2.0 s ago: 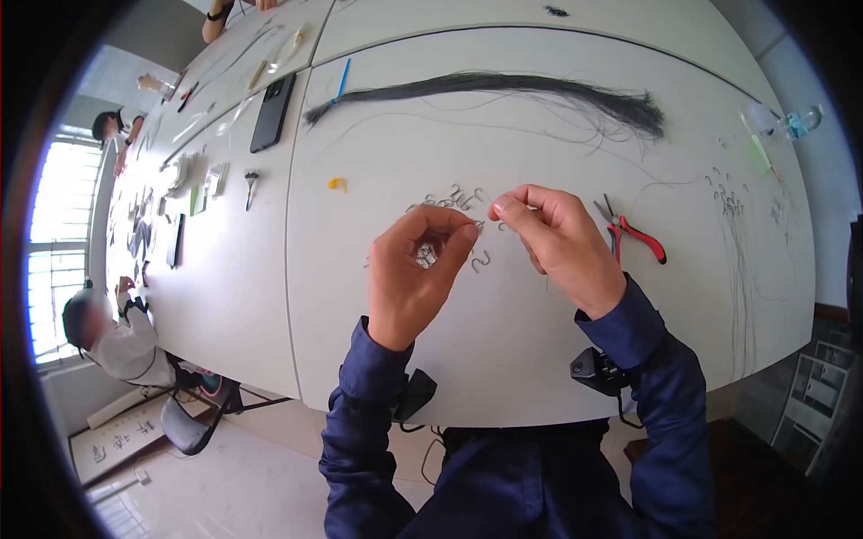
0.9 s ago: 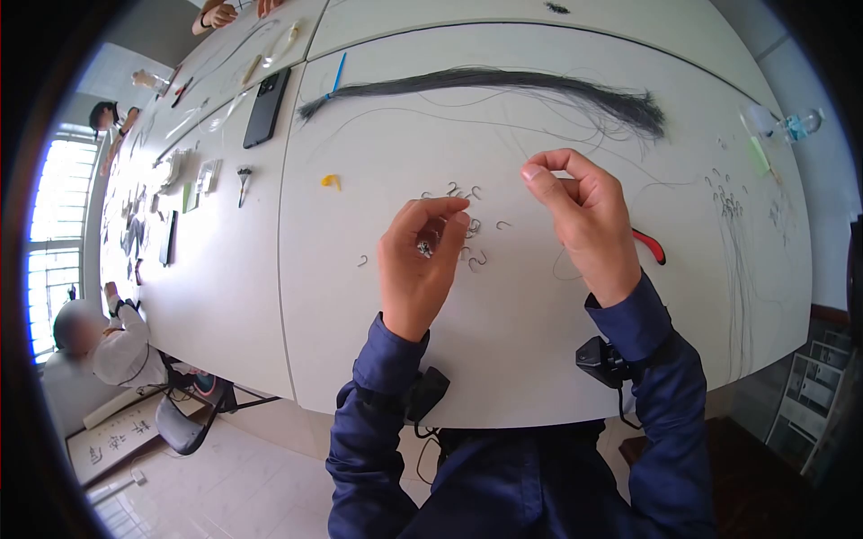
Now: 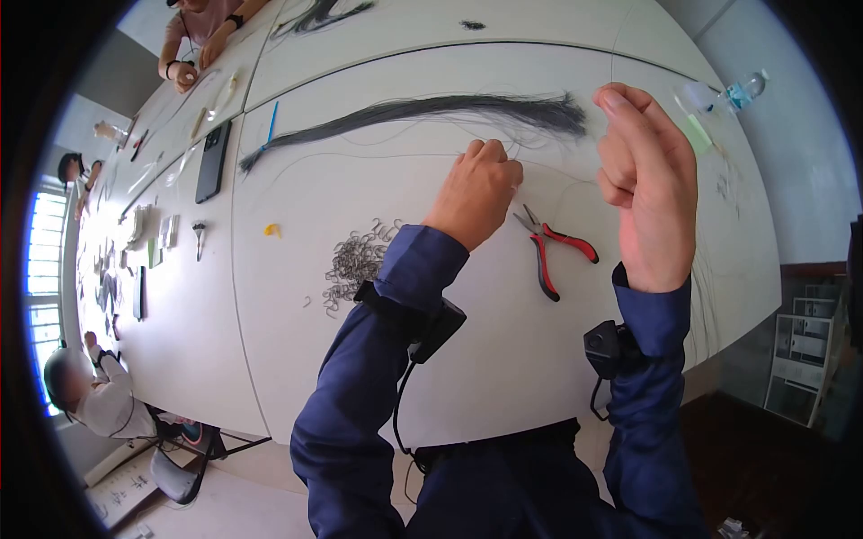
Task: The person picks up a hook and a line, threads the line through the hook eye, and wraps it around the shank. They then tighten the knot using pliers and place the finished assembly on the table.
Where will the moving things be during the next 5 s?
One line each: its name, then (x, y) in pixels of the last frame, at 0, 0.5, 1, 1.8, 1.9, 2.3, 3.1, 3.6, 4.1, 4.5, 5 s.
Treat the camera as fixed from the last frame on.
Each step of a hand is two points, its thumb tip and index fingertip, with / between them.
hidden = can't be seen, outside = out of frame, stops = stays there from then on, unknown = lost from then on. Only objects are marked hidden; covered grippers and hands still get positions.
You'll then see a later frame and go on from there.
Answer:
small metal fishing hook: hidden hidden hidden hidden hidden hidden (431, 197) (418, 203) (406, 208) (397, 212) (382, 212)
single thin dark fishing line: (611, 74) (579, 87) (568, 88) (547, 90) (546, 90) (537, 90) (476, 188) (476, 277) (484, 291) (482, 291) (463, 288)
left hand: (506, 187)/(519, 178) (491, 185)/(495, 177) (472, 189)/(477, 180) (462, 182)/(465, 170) (461, 181)/(464, 170) (463, 181)/(460, 174) (431, 204)/(429, 200) (400, 211)/(418, 215) (411, 215)/(420, 218) (397, 213)/(410, 212) (387, 207)/(402, 211)
right hand: (612, 94)/(593, 99) (583, 106)/(566, 111) (576, 110)/(558, 120) (556, 123)/(540, 129) (555, 123)/(539, 129) (546, 125)/(532, 134) (444, 193)/(447, 198) (427, 213)/(432, 214) (430, 214)/(437, 218) (424, 216)/(426, 217) (412, 238)/(420, 241)

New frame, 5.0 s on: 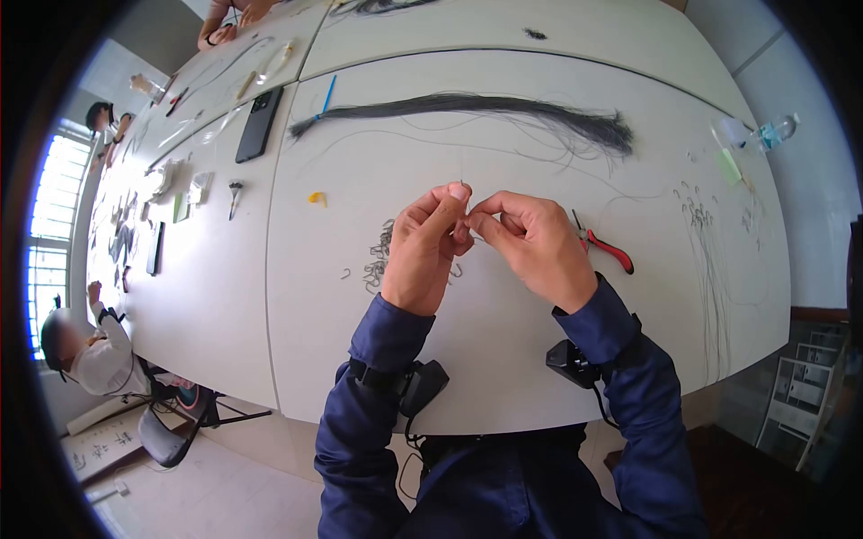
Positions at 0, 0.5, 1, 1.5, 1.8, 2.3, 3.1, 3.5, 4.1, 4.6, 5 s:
small metal fishing hook: (467, 187) (450, 195) (474, 214) (447, 202) (441, 216) (381, 271) (483, 306) (527, 329) (518, 296) (504, 280) (499, 274)
single thin dark fishing line: (519, 276) (509, 280) (514, 289) (509, 297) (491, 286) (495, 281) (540, 304) (548, 311) (541, 297) (534, 326) (539, 320)
left hand: (458, 187)/(470, 194) (443, 197)/(458, 204) (465, 220)/(473, 225) (437, 208)/(448, 212) (428, 216)/(438, 221) (372, 273)/(374, 275) (476, 312)/(473, 311) (511, 338)/(517, 331) (508, 307)/(510, 298) (498, 288)/(493, 281) (490, 281)/(487, 276)
right hand: (477, 221)/(482, 226) (478, 220)/(483, 219) (482, 204)/(479, 203) (479, 259)/(485, 235) (481, 258)/(477, 250) (653, 201)/(638, 189) (592, 288)/(579, 268) (576, 298)/(561, 292) (584, 290)/(573, 257) (520, 279)/(518, 278) (537, 255)/(538, 260)

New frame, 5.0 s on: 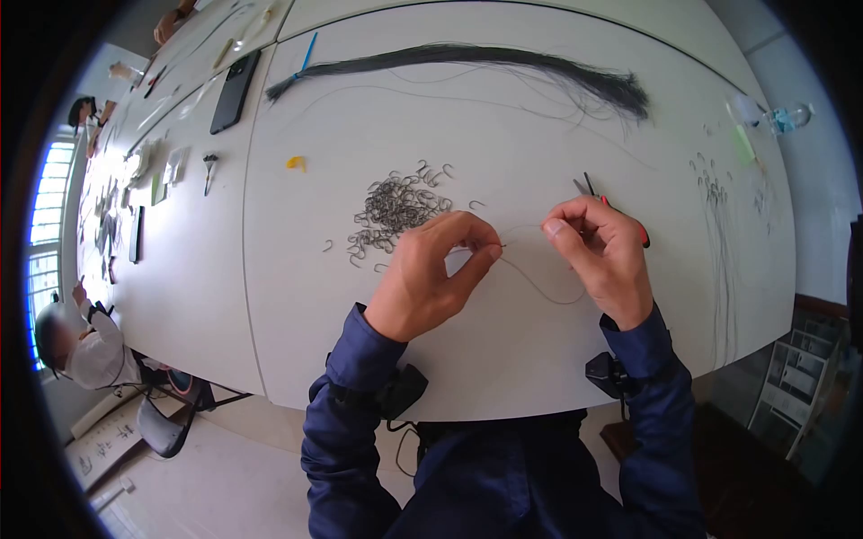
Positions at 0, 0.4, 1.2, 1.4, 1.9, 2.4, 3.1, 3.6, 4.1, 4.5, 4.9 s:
single thin dark fishing line: (550, 299) (551, 305) (545, 309) (546, 310) (547, 311) (549, 316) (544, 331) stops
right hand: (548, 223)/(549, 229) (539, 237)/(536, 236) (537, 243)/(538, 248) (538, 249)/(539, 255) (537, 250)/(539, 254) (530, 249)/(527, 239) (519, 250)/(517, 256) (518, 250)/(518, 255) (520, 248)/(517, 254) (528, 242)/(523, 246) (521, 248)/(520, 250)

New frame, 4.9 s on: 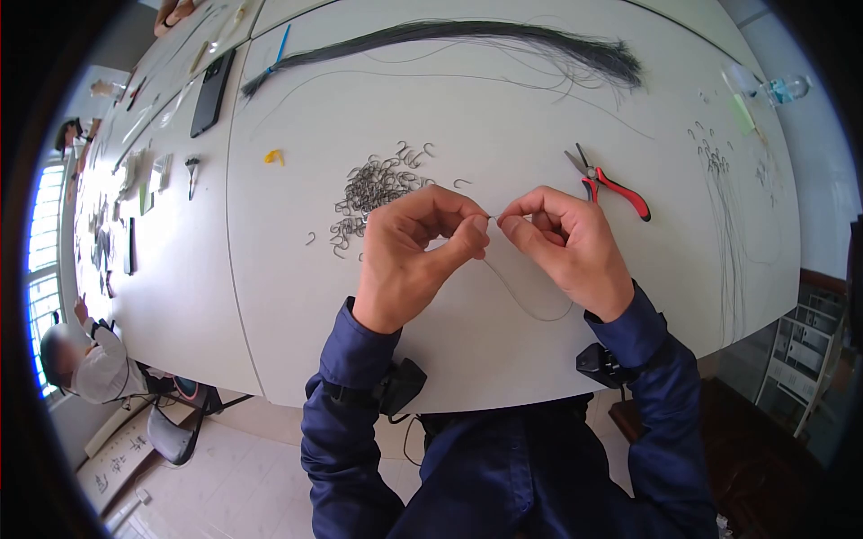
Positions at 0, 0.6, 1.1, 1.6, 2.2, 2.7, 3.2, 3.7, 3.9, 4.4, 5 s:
small metal fishing hook: (488, 217) (501, 233) (487, 219) (489, 219) (498, 228) (507, 236) (505, 233) (501, 223) (492, 212) (496, 216) (500, 227)
single thin dark fishing line: (539, 318) (537, 308) (533, 310) (532, 308) (535, 311) (537, 324) (532, 331) (529, 334) (525, 332) (525, 333) (529, 316)
left hand: (478, 224)/(476, 223) (486, 241)/(487, 234) (477, 226)/(476, 225) (480, 227)/(475, 225) (486, 234)/(484, 227) (494, 246)/(493, 236) (498, 241)/(495, 233) (496, 229)/(491, 229) (486, 217)/(481, 217) (489, 223)/(483, 221) (488, 236)/(487, 225)

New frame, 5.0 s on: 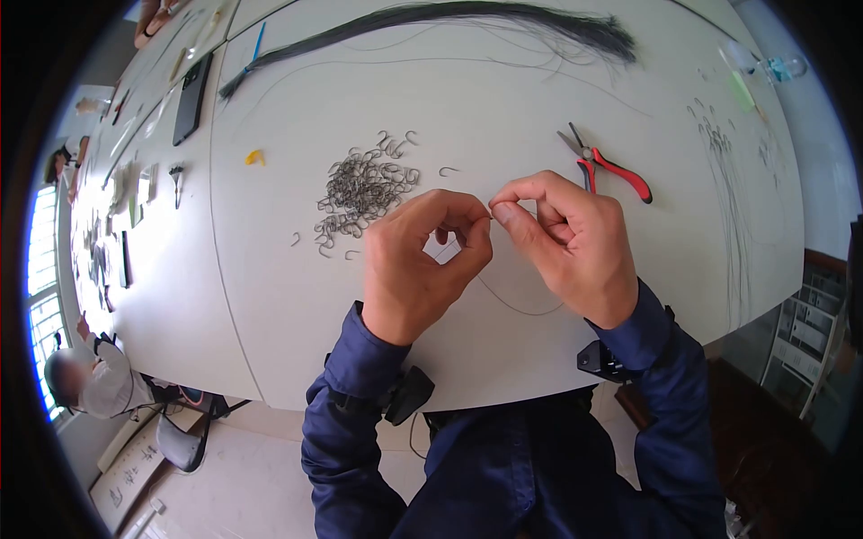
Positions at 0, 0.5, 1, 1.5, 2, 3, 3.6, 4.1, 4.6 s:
small metal fishing hook: (491, 217) (494, 216) (478, 197) (505, 225) (491, 211) stops
single thin dark fishing line: (526, 313) (531, 330) (504, 296) (542, 304) (500, 276) (541, 298) (543, 286) (537, 277) (538, 275)
left hand: (478, 227)/(476, 216) (487, 228)/(484, 221) (464, 206)/(460, 202) (489, 234)/(485, 234) (476, 221)/(473, 217) (479, 228)/(472, 229) (474, 222)/(469, 221) stops
right hand: (505, 214)/(507, 204) (503, 208)/(497, 218) (497, 242)/(498, 227) (515, 200)/(515, 202) (507, 253)/(513, 245) (514, 243)/(515, 243) (528, 226)/(528, 226) (532, 236)/(532, 235) (525, 234)/(530, 229)

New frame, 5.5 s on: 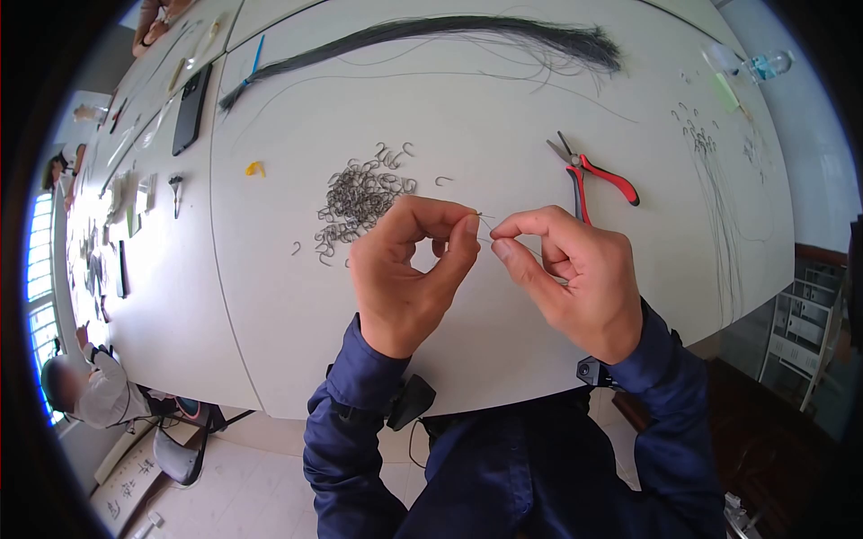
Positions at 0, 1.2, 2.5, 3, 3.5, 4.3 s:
small metal fishing hook: (479, 214) (484, 216) (505, 241) (480, 217) stops
single thin dark fishing line: (526, 252) (495, 220) (544, 281) (489, 253) (529, 280) (485, 251)
left hand: (470, 227)/(458, 222) (468, 225)/(465, 220) (490, 248)/(485, 246) (468, 229)/(461, 224) (473, 236)/(469, 205) (467, 226)/(463, 221)
right hand: (508, 248)/(511, 233) (504, 255)/(508, 245) (503, 214)/(504, 221) (497, 235)/(490, 226) (503, 221)/(501, 224) (498, 240)/(506, 232)

